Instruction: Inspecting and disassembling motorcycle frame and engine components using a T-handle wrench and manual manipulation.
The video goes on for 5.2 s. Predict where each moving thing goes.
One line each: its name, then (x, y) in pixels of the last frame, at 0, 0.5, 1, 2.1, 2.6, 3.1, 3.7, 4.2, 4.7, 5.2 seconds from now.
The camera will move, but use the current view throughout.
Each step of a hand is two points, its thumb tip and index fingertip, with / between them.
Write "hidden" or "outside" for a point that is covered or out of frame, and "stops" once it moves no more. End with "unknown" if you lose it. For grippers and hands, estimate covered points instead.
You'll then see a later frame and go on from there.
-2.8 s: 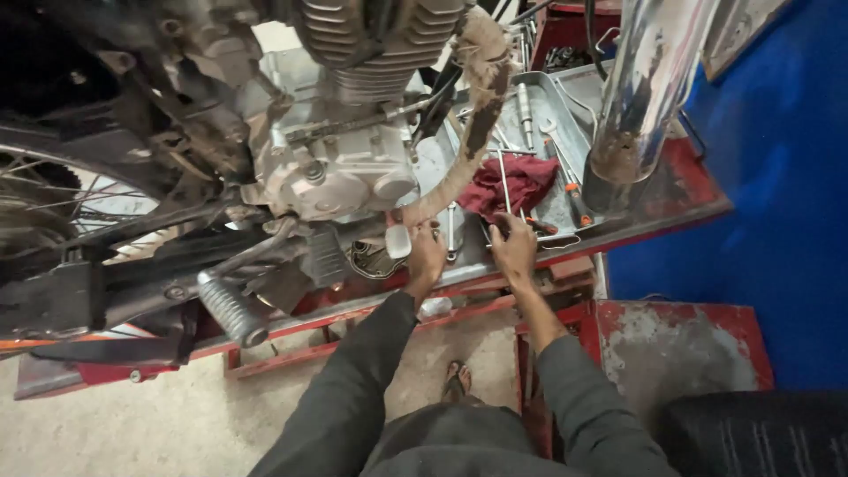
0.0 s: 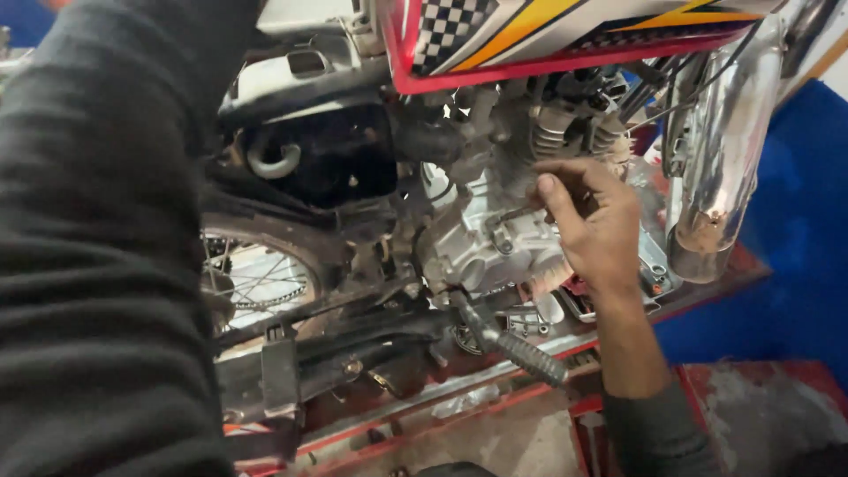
small dark bolt: (533, 170) (501, 206) (391, 387) hidden hidden hidden hidden hidden hidden hidden
right hand: (548, 172)/(542, 162) (516, 212)/(511, 203) (400, 396)/(400, 382) outside outside (9, 245)/(17, 246) (180, 146)/(188, 143) (302, 72)/(308, 69) (366, 1)/(372, 5) outside

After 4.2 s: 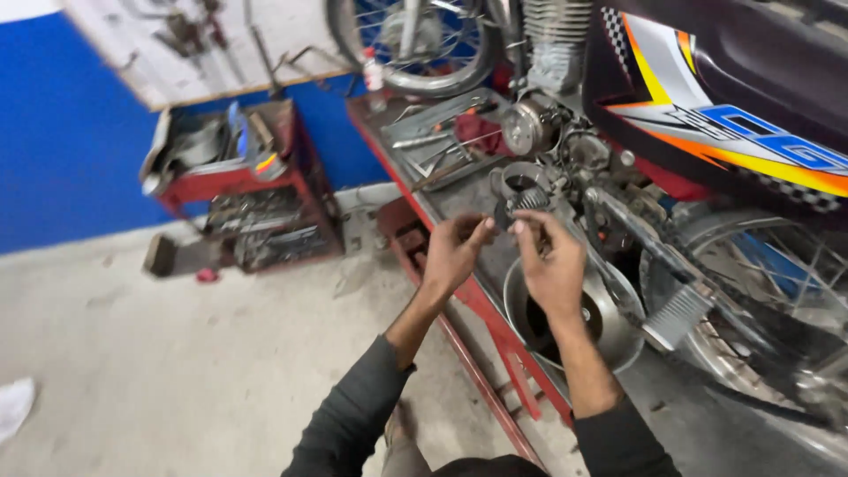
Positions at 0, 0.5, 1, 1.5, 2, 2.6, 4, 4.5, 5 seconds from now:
left hand: (493, 220)/(494, 218) (548, 11)/outside outside outside outside outside unknown
right hand: (522, 224)/(516, 214) (533, 30)/(538, 25) outside outside outside (504, 2)/outside outside outside outside

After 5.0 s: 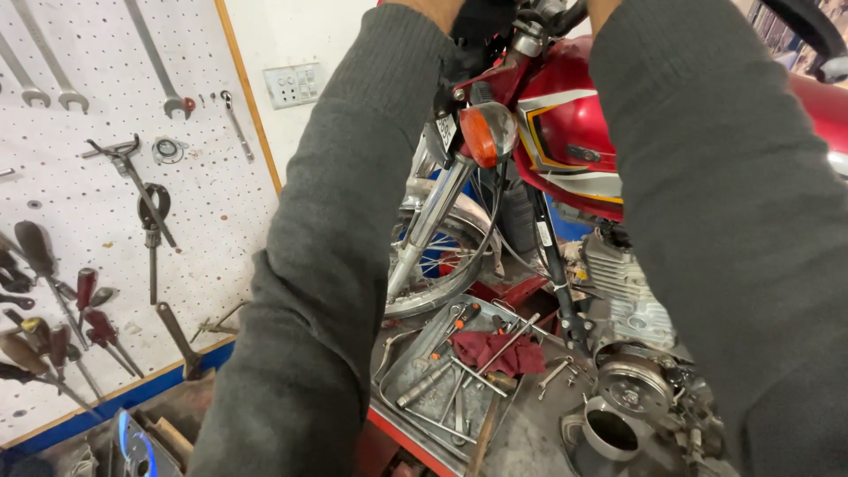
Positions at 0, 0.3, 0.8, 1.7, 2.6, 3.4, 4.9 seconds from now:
left hand: (431, 29)/(426, 27) (463, 62)/(457, 64) (584, 282)/(584, 272) (842, 469)/(776, 398) outside/(763, 340) outside/(769, 338) outside/(781, 346)
right hand: (490, 24)/(503, 41) (490, 31)/(503, 58) (616, 266)/(614, 250) outside outside outside outside

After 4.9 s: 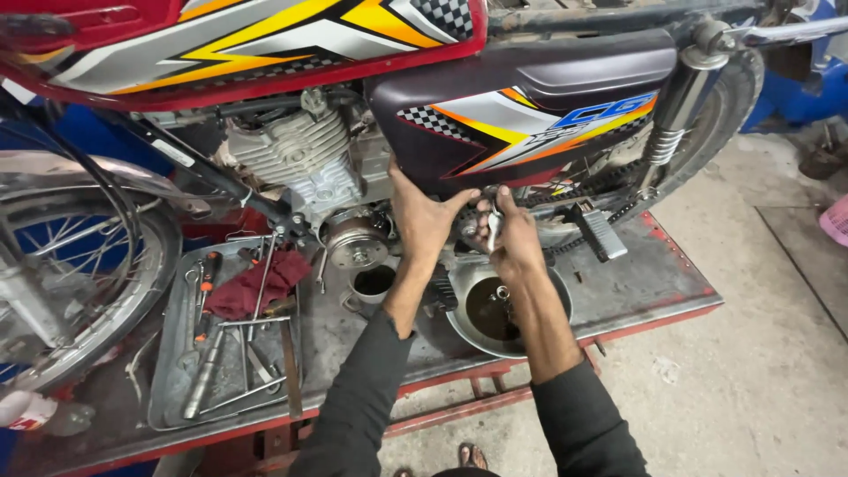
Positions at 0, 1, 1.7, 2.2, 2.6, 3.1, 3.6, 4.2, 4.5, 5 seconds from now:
dark side cover with CG decals: (519, 117) (521, 113) (516, 116) (517, 109) (509, 111) (507, 111) (542, 119) (467, 255) (340, 364) outside
small motorcycle key: (489, 201) (490, 198) (491, 199) (492, 193) (486, 192) (485, 192) (476, 259) (466, 341) (381, 446) outside
left hand: (478, 194)/(397, 148) (408, 136)/(393, 97) (417, 136)/(400, 95) (409, 132)/(407, 88) (403, 132)/(402, 88) (406, 140)/(403, 90) (423, 134)/(421, 110) (315, 289)/(324, 284) (201, 451)/(182, 449) outside
right hand: (502, 186)/(479, 207) (566, 141)/(574, 141) (570, 127)/(633, 113) (645, 42)/(677, 29) (640, 42)/(665, 28) (642, 45)/(658, 34) (705, 66)/(647, 62) (583, 211)/(546, 208) (431, 283)/(409, 279) outside

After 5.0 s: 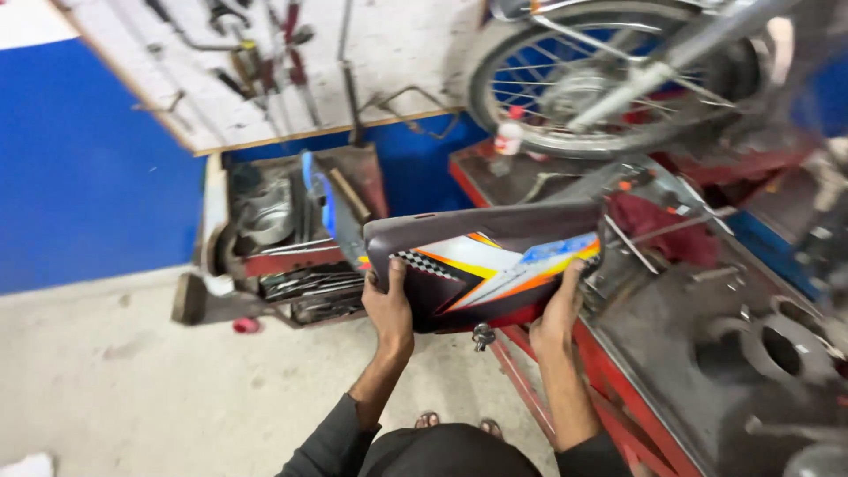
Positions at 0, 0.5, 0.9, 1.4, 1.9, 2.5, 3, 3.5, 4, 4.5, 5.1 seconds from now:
dark side cover with CG decals: (484, 265) (295, 212) (230, 197) (251, 196) (253, 205) (253, 205) hidden hidden hidden hidden hidden
small motorcycle key: (482, 339) (346, 235) (279, 192) (295, 191) (290, 191) hidden hidden hidden hidden hidden hidden
left hand: (401, 256)/(395, 269) (242, 252)/(272, 281) (203, 237)/(238, 260) (278, 225)/(285, 241) (340, 228)/(343, 233) (601, 295)/(599, 295) outside outside outside outside outside
right hand: (574, 235)/(562, 251) (395, 232)/(397, 233) (316, 219)/(319, 224) (294, 210)/(303, 205) (366, 229)/(368, 228) (638, 313)/(631, 307) outside outside outside outside outside

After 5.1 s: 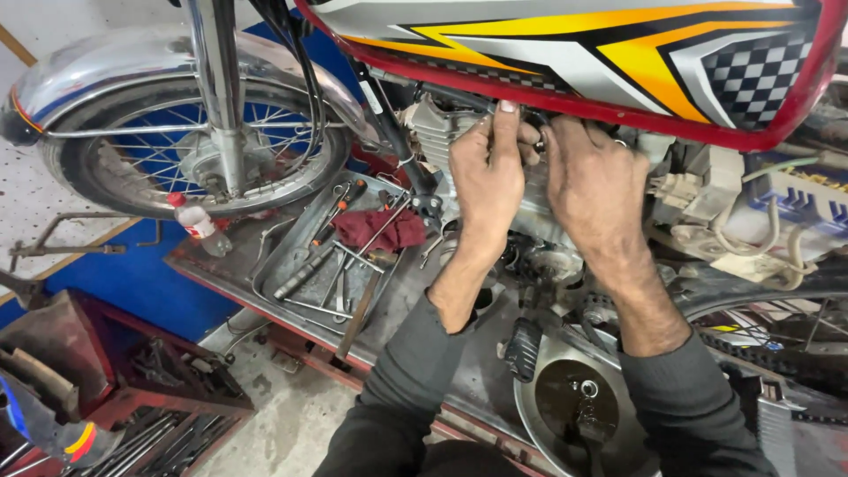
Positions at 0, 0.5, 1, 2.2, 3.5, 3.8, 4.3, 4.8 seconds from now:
small dark bolt: hidden hidden hidden (498, 301) hidden hidden hidden (529, 178)
left hand: (510, 103)/(541, 138) (509, 102)/(540, 139) (515, 101)/(539, 141) (503, 264)/(506, 266) (540, 159)/(545, 162) (544, 151)/(542, 176) (550, 163)/(551, 164) (540, 168)/(546, 153)
right hand: (539, 135)/(548, 140) (548, 125)/(559, 134) (548, 138)/(556, 144) (509, 304)/(490, 295) (530, 166)/(561, 116) (548, 172)/(568, 121) (569, 148)/(578, 128) (583, 139)/(586, 137)

